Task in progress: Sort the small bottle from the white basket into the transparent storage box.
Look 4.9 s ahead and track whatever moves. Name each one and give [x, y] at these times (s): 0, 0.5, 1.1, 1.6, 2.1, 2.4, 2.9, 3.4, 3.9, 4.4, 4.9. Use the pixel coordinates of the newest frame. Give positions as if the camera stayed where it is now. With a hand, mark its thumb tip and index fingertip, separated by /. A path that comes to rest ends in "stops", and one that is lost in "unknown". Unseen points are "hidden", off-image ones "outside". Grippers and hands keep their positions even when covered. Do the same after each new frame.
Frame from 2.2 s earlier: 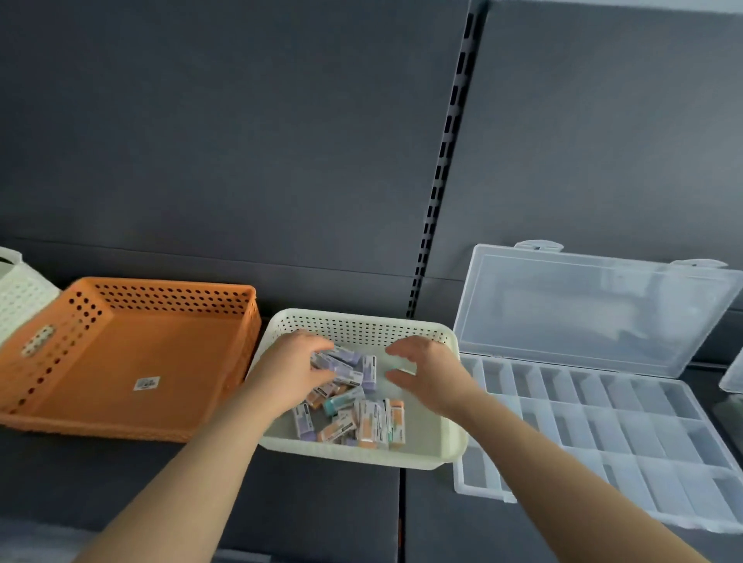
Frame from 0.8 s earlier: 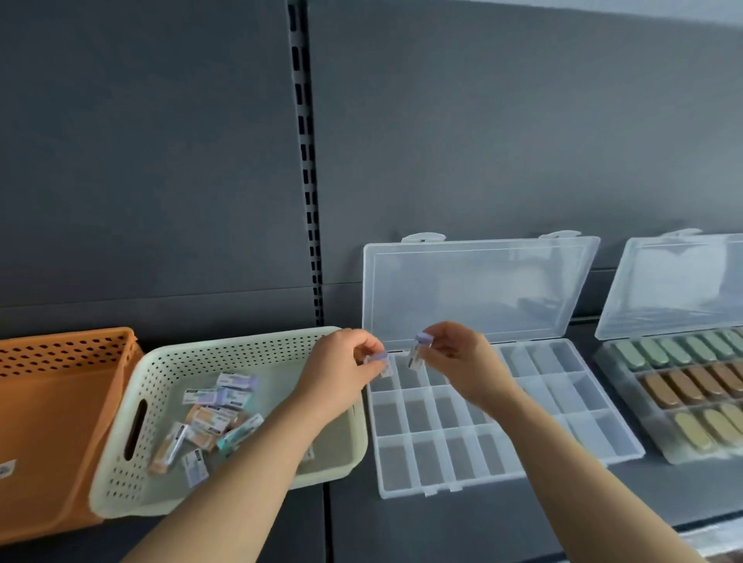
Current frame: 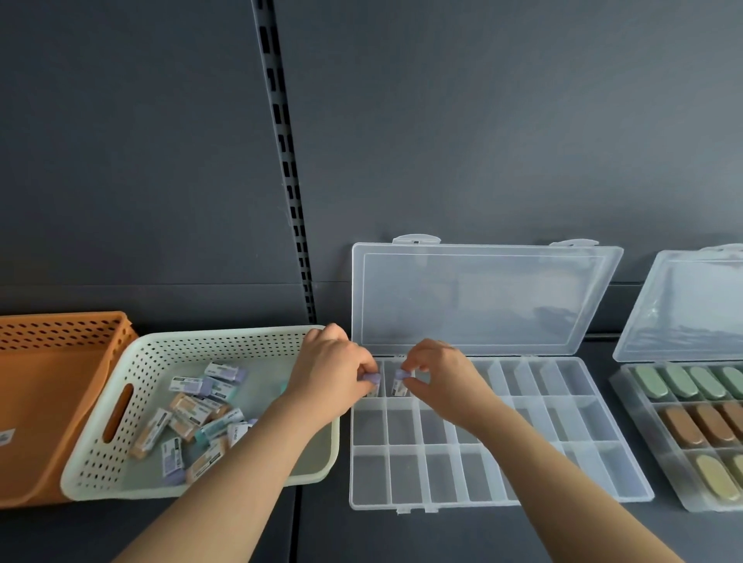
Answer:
small purple-capped bottle: [189, 384] [189, 384] hidden hidden [166, 373] [169, 365] [405, 359] [428, 379] stops
small purple-capped bottle: [224, 373] [224, 373] [224, 373] [224, 373] [220, 373] [239, 363] [467, 345] [478, 367] [463, 381] stops
left hand: [388, 369]/[380, 364] [388, 369]/[379, 361] [242, 368]/[246, 345] [195, 384]/[200, 379] [164, 381]/[166, 367] [179, 374]/[173, 358] [405, 358]/[403, 358] [442, 367]/[437, 366] [446, 370]/[431, 364] [341, 369]/[339, 345] [220, 384]/[207, 362]
right hand: [396, 372]/[401, 373] [396, 374]/[398, 367] [318, 354]/[308, 339] [231, 370]/[232, 357] [232, 377]/[234, 364] [260, 364]/[247, 357] [473, 350]/[475, 339] [485, 366]/[485, 365] [465, 374]/[459, 372] [404, 362]/[394, 342] [282, 377]/[278, 356]

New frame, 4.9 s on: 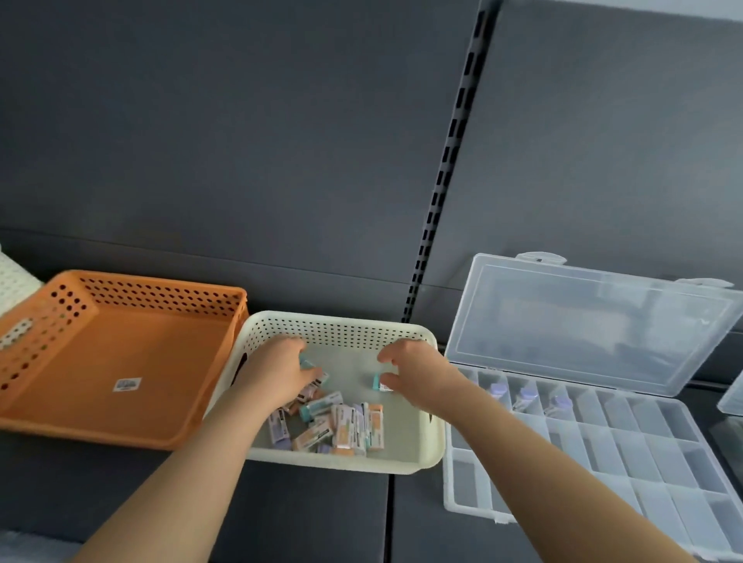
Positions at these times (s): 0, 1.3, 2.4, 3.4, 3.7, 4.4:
small teal-capped bottle: [313, 371] [595, 390] [471, 431] [468, 437] stops
small teal-capped bottle: [384, 382] [662, 387] [513, 430] [507, 442] stops
small orange-capped bottle: hidden hidden [304, 393] [304, 393] [296, 385] [279, 368]
left hand: [323, 367]/[308, 345] [581, 388]/[590, 371] [483, 428]/[480, 408] [447, 398]/[444, 379] [299, 378]/[302, 353] [283, 367]/[285, 361]
right hand: [383, 370]/[375, 350] [670, 386]/[676, 380] [510, 423]/[505, 414] [491, 400]/[483, 390] [382, 378]/[380, 373] [313, 375]/[313, 365]

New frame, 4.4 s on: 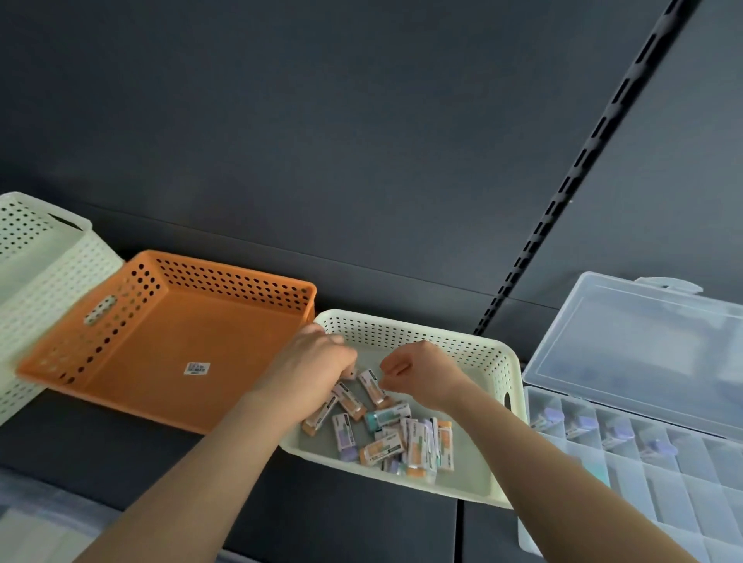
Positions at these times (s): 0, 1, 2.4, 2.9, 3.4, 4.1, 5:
small orange-capped bottle: [347, 370] [354, 348] [562, 539] stops
small orange-capped bottle: hidden [399, 346] [610, 547] stops
small purple-capped bottle: [345, 436] [345, 436] [345, 436] [345, 436] [345, 436] [345, 436] [371, 406]
small purple-capped bottle: hidden hidden hidden hidden hidden [428, 455] [459, 441]
left hand: [353, 370]/[353, 364] [357, 355]/[361, 345] [571, 527]/[564, 508] [571, 522]/[560, 471] [434, 453]/[424, 418] [355, 404]/[366, 381] [382, 397]/[383, 381]
right hand: [380, 380]/[379, 369] [399, 357]/[411, 362] [604, 534]/[598, 526] [610, 525]/[602, 503] [472, 433]/[457, 417] [424, 437]/[419, 430] [462, 430]/[467, 425]

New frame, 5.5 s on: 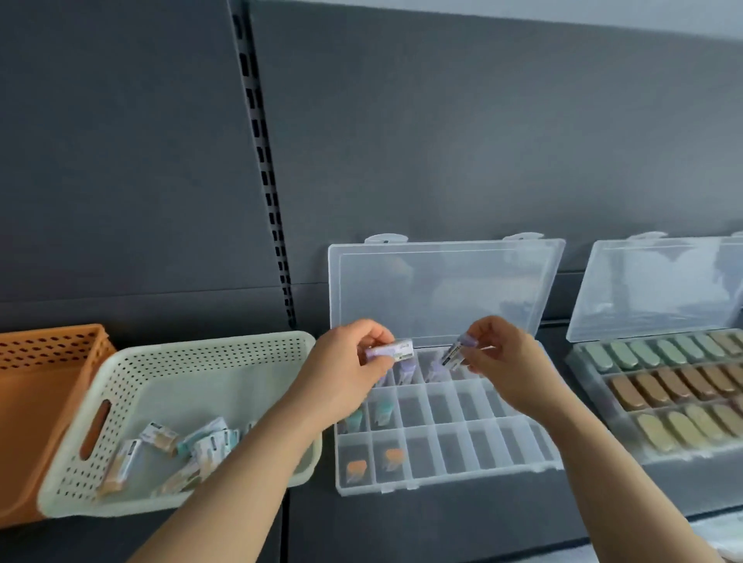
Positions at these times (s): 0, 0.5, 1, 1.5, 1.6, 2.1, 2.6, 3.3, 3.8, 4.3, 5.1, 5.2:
small purple-capped bottle: [389, 351] [461, 361] [458, 366] stops
small purple-capped bottle: [459, 352] [489, 358] [484, 368] stops
small orange-capped bottle: hidden hidden hidden hidden hidden hidden [160, 463] [199, 385] [383, 384] [376, 396] [429, 454] [425, 458]
small teal-capped bottle: hidden hidden hidden hidden hidden hidden hidden [292, 388] [441, 385] [410, 405] [411, 411] [411, 411]
left hand: [387, 357]/[396, 346] [464, 356]/[466, 352] [466, 358]/[463, 353] [470, 355]/[462, 347] [461, 351]/[452, 341] [241, 411]/[230, 387] [175, 437]/[178, 415] [189, 383]/[191, 377] [391, 387]/[390, 373] [377, 398]/[385, 377] [437, 448]/[430, 444] [436, 451]/[429, 446]
right hand: [462, 345]/[469, 348] [491, 351]/[493, 351] [485, 359]/[483, 360] [488, 353]/[481, 341] [486, 350]/[475, 335] [311, 384]/[298, 368] [223, 444]/[216, 421] [295, 394]/[275, 377] [443, 388]/[439, 384] [413, 398]/[405, 390] [431, 407]/[417, 385] [433, 407]/[418, 387]

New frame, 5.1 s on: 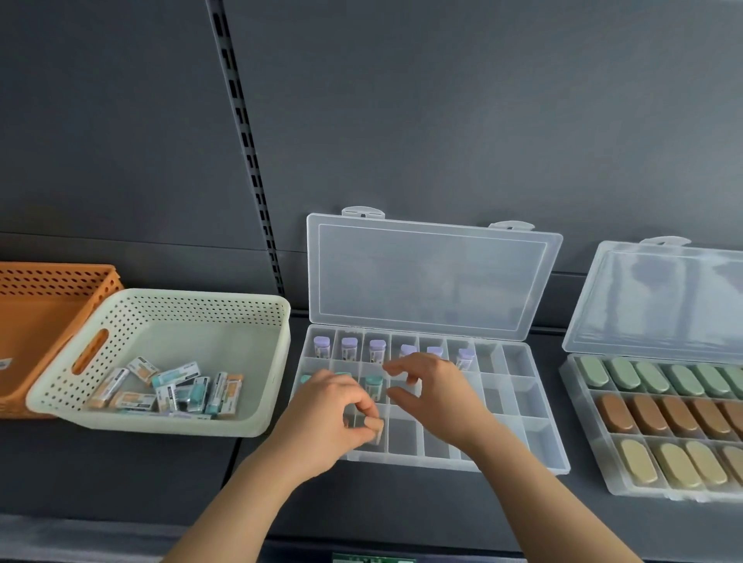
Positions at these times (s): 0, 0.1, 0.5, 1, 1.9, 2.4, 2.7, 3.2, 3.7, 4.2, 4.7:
small teal-capped bottle: [216, 394] [216, 394] [216, 394] [216, 394] [219, 371] [250, 337] [343, 332] [404, 387] stops
small teal-capped bottle: hidden hidden hidden hidden hidden [199, 347] [259, 329] [354, 364] [404, 358] [443, 376] [435, 395]
small teal-capped bottle: hidden hidden hidden hidden [175, 380] [181, 339] [237, 322] [336, 347] [378, 351] [373, 362] [413, 358]
left hand: [382, 423]/[376, 419] [382, 427]/[377, 421] [374, 416]/[369, 390] [181, 364]/[181, 343] [183, 391]/[194, 372] [204, 357]/[189, 355] [266, 335]/[270, 327] [360, 360]/[361, 339] [407, 362]/[402, 347] [371, 344]/[391, 351] [403, 359]/[406, 345]
right hand: [389, 385]/[381, 363] [390, 385]/[382, 365] [384, 375]/[377, 353] [228, 353]/[223, 334] [225, 360]/[216, 358] [258, 342]/[243, 325] [342, 334]/[340, 342] [404, 383]/[403, 370] [409, 379]/[408, 355] [447, 373]/[442, 361] [441, 384]/[435, 357]

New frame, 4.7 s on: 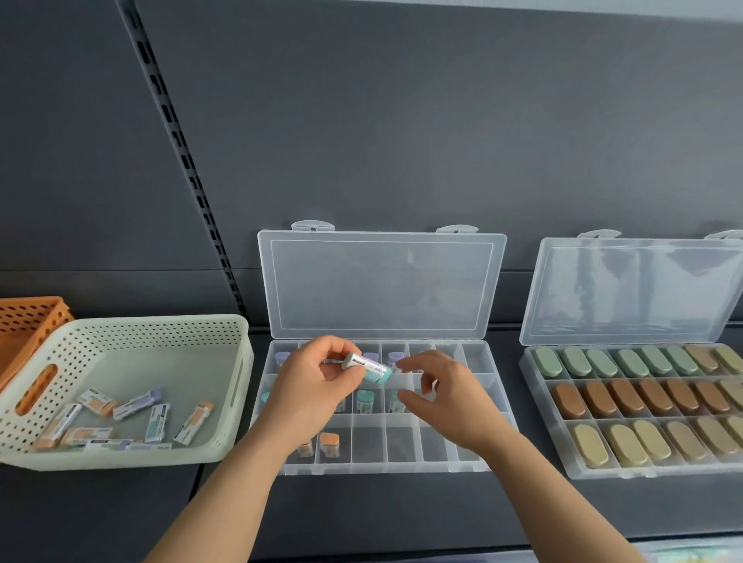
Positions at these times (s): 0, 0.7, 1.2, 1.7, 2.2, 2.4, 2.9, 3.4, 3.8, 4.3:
white perforated basket: [121, 390] [121, 390] [121, 390] [121, 390] [121, 390] [124, 388] [116, 366] [137, 373] stops
small teal-capped bottle: [367, 367] [435, 395] [426, 398] stops
small purple-capped bottle: [137, 404] [137, 404] [137, 404] [137, 404] [137, 404] [137, 404] [137, 404] [137, 404] [137, 404] [181, 351]
left hand: [360, 367]/[361, 354] [382, 388]/[386, 367] [382, 382]/[383, 363] [289, 360]/[289, 338] [79, 467]/[84, 448] [68, 447]/[77, 439] [57, 369]/[68, 366] [71, 448]/[92, 417] [126, 360]/[142, 336] [140, 388]/[140, 375]
right hand: [401, 389]/[395, 363] [438, 387]/[428, 379] [433, 388]/[421, 382] [350, 362]/[344, 343] [126, 466]/[142, 446] [141, 440]/[147, 441] [138, 369]/[144, 369] [141, 428]/[152, 410] [181, 347]/[171, 333] [187, 357]/[189, 356]

